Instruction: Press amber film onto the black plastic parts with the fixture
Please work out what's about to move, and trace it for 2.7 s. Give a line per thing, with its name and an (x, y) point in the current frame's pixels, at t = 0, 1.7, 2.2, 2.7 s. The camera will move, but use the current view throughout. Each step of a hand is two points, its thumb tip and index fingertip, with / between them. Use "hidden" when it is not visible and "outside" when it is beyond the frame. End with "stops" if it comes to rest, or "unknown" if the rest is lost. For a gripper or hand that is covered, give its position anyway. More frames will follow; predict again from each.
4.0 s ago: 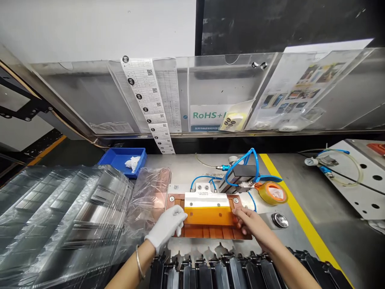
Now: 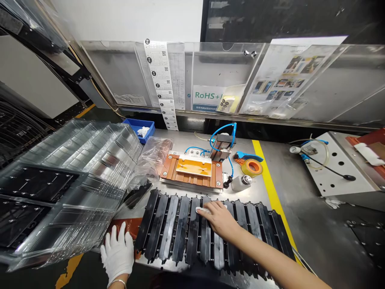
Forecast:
white wiping cloth: (203, 211) (308, 206) (259, 160) (258, 167)
right hand: (210, 217)/(197, 211) (302, 210)/(299, 199) (256, 160)/(258, 160) (271, 175)/(269, 172)

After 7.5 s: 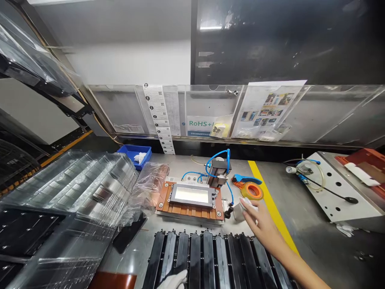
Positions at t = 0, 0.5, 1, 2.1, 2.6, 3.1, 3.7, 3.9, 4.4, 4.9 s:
white wiping cloth: (247, 204) (269, 181) (256, 187) (258, 192) stops
black plastic part: (191, 195) (191, 195) (191, 195) (193, 195) (186, 232) (186, 264) (186, 258) (190, 261) (186, 269) (177, 276)
right hand: (245, 213)/(240, 200) (264, 181)/(272, 179) (257, 192)/(255, 189) (215, 202)/(211, 200) (221, 249)/(215, 235) (220, 283)/(208, 253) (212, 282)/(207, 254) (218, 284)/(212, 257) (217, 279)/(208, 263) (204, 283)/(197, 265)

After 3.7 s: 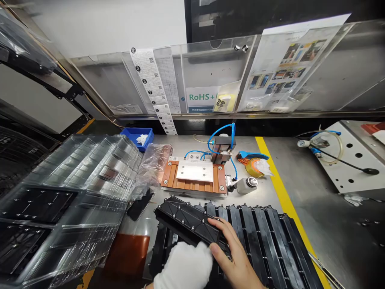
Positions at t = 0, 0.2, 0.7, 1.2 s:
black plastic part: (189, 225) (193, 227) (190, 233) (182, 238)
left hand: (198, 252)/(206, 252) (192, 247)/(197, 237) (166, 232)/(170, 238) (194, 243)/(204, 241)
right hand: (212, 243)/(208, 221) (217, 245)/(212, 224) (216, 242)/(208, 229) (204, 244)/(199, 230)

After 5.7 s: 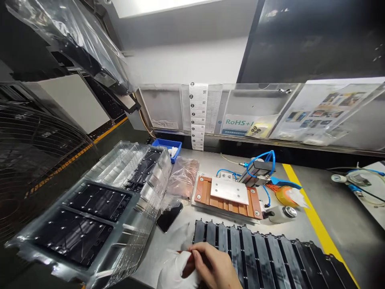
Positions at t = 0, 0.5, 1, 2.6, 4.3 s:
amber film sheet: hidden (204, 235) (267, 208) (234, 188) (234, 188)
right hand: (194, 256)/(188, 253) (215, 233)/(210, 239) (282, 209)/(277, 210) (250, 191)/(254, 201) (274, 207)/(271, 201)

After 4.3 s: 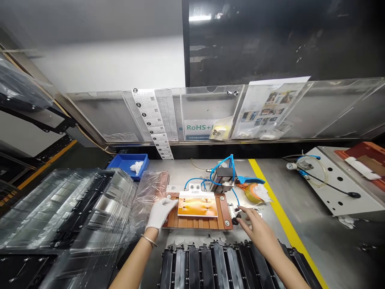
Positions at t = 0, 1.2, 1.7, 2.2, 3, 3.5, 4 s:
black plastic part: hidden (196, 240) (198, 217) (198, 207) (198, 206) (199, 224) (198, 283)
left hand: (176, 199)/(172, 204) (197, 247)/(192, 234) (195, 229)/(195, 225) (197, 224)/(201, 219) (180, 207)/(175, 198) (179, 222)/(176, 220) (154, 252)/(161, 243)

